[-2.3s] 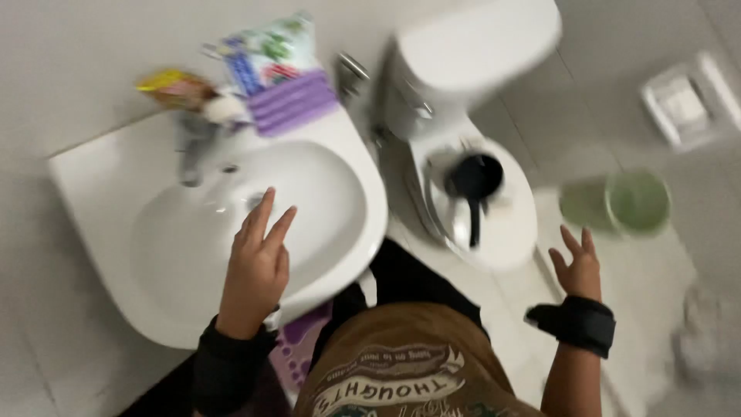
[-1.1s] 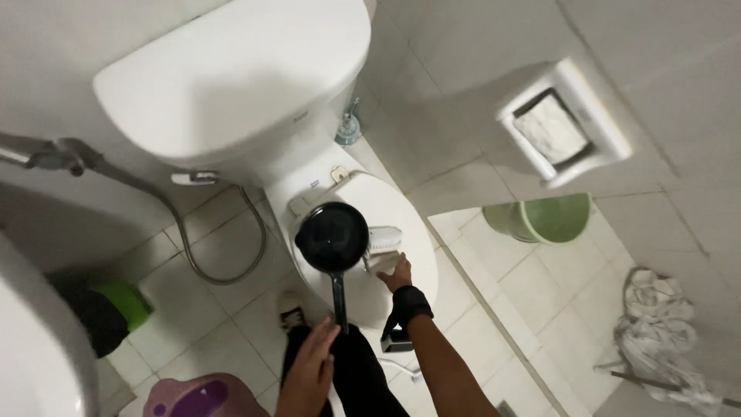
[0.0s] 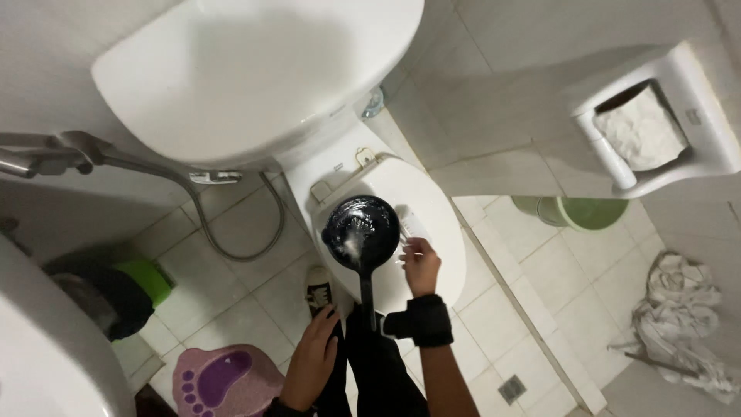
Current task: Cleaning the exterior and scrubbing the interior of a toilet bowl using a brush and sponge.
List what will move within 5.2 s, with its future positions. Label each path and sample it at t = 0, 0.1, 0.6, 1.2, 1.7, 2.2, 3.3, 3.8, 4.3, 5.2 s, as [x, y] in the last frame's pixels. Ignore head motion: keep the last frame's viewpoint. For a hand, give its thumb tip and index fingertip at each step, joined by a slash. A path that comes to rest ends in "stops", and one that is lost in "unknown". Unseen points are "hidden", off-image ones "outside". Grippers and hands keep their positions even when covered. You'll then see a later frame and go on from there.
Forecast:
white hand scrub brush: [412, 228] [412, 228] [412, 236] [344, 224] [365, 207] [259, 76] outside outside [301, 24] [310, 37]
left hand: [336, 338]/[337, 313] [335, 338]/[336, 313] [333, 341]/[333, 314] [342, 336]/[342, 307] [326, 345]/[324, 316] [291, 334]/[285, 296] [217, 188]/[197, 143] [202, 192]/[181, 141] [201, 193]/[184, 144] [209, 198]/[209, 155]
right hand: [408, 249]/[407, 242] [407, 256]/[409, 248] [401, 258]/[408, 231] [347, 228]/[353, 216] [368, 214]/[369, 202] [267, 109]/[282, 45] [307, 21]/outside [255, 24]/outside [308, 53]/outside [313, 73]/[345, 17]

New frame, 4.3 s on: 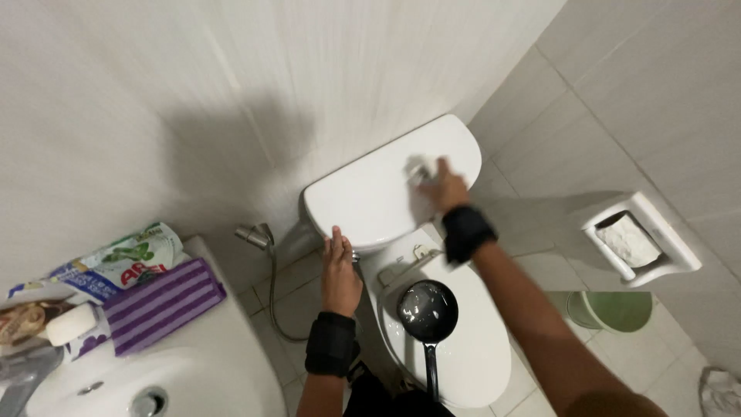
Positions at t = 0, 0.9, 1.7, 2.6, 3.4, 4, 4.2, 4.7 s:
black water dipper: [427, 312] [427, 312] [448, 322] [436, 332] [371, 255] [332, 285] [330, 287] [301, 255]
white hand scrub brush: [420, 173] [419, 179] [561, 348] [542, 355] [580, 371] [425, 255] [384, 235] [368, 239]
beige rectangular sponge: [413, 308] [413, 308] [413, 308] [427, 336] [373, 312] [318, 288] [318, 280] [286, 254]
left hand: [343, 267]/[344, 235] [348, 271]/[354, 243] [453, 381]/[425, 361] [433, 397]/[426, 404] [367, 266]/[361, 280] [321, 338]/[309, 351] [319, 343]/[306, 342] [290, 324]/[278, 317]
right hand: [419, 187]/[441, 158] [416, 197]/[438, 168] [549, 356]/[561, 348] [535, 372]/[545, 344] [573, 382]/[584, 361] [423, 270]/[433, 241] [383, 253]/[395, 229] [367, 256]/[376, 226]

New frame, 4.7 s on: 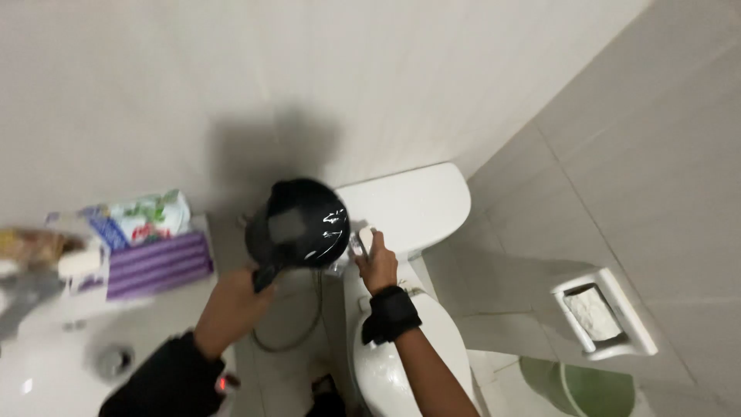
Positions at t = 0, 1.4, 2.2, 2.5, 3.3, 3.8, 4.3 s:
black water dipper: [300, 226] [322, 227] [308, 231] [321, 227] [316, 216] [289, 222] [296, 236]
white hand scrub brush: [361, 241] [463, 172] [459, 179] [424, 192] [362, 239] [335, 248] [368, 237]
beige rectangular sponge: [286, 226] [329, 225] [318, 229] [331, 226] [306, 214] [294, 236] [304, 248]
left hand: [271, 287]/[261, 279] [279, 295]/[272, 287] [282, 289]/[275, 279] [293, 286]/[281, 298] [297, 281]/[281, 278] [286, 284]/[277, 304] [279, 317]/[272, 320]
right hand: [356, 256]/[371, 231] [454, 185]/[476, 177] [450, 190]/[471, 177] [421, 209]/[441, 187] [358, 255]/[375, 230] [344, 262]/[352, 230] [365, 255]/[379, 228]

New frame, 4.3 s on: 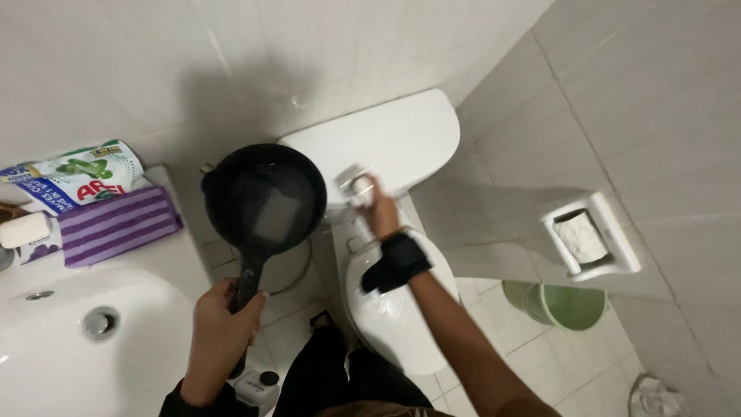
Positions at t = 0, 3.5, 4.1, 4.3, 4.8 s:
black water dipper: [264, 202] hidden [287, 313] [292, 316] [324, 280]
white hand scrub brush: [357, 186] [317, 142] [347, 200] [406, 189] [411, 273]
beige rectangular sponge: [276, 215] hidden [290, 317] [293, 320] [320, 294]
right hand: [357, 206]/[368, 175] [317, 158]/[328, 128] [352, 221]/[354, 185] [402, 209]/[418, 178] [408, 282]/[423, 261]

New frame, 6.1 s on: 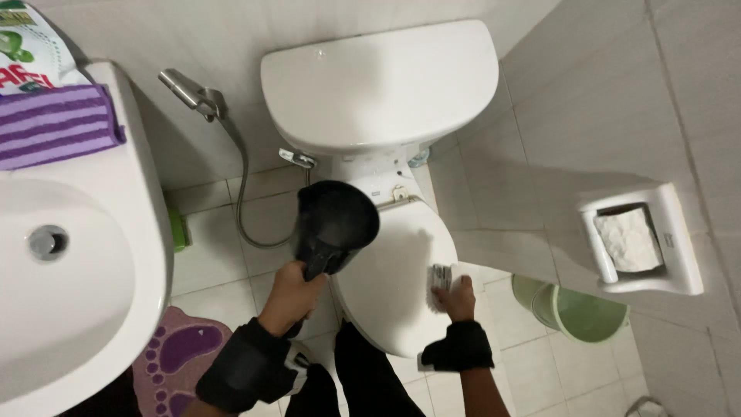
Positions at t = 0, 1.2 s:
black water dipper: [336, 225] [308, 317]
white hand scrub brush: [442, 285] [313, 315]
left hand: [324, 276]/[317, 291] [244, 378]/[240, 371]
right hand: [434, 289]/[457, 281] [296, 340]/[302, 316]

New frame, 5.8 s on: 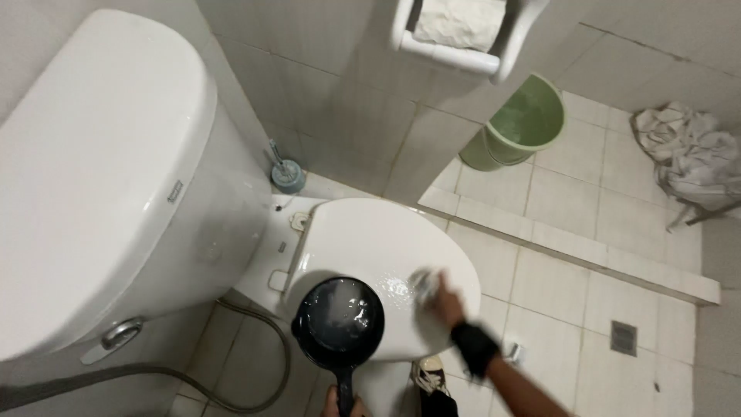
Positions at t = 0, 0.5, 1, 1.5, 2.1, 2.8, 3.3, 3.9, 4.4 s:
black water dipper: [339, 323] [347, 328] [306, 324] [299, 322] [316, 322] [346, 335] [331, 357] [315, 379] [298, 375]
white hand scrub brush: [425, 286] [418, 334] [373, 318] [362, 337] [411, 336] [484, 291] [428, 260] [343, 260] [303, 269]
beige rectangular sponge: [340, 308] [337, 316] [317, 314] [294, 311] [336, 310] [363, 319] [344, 348] [323, 379] [308, 378]
left hand: [356, 404]/[348, 399] [363, 409]/outside [320, 411]/outside [321, 399]/[314, 413] [352, 401]/[337, 394] [379, 401]/[371, 406] unknown
right hand: [424, 302]/[442, 272] [418, 353]/[428, 319] [378, 334]/[388, 304] [377, 353]/[384, 326] [408, 353]/[426, 325] [473, 307]/[494, 282] [428, 281]/[435, 249] [350, 279]/[346, 248] [313, 275]/[308, 269]

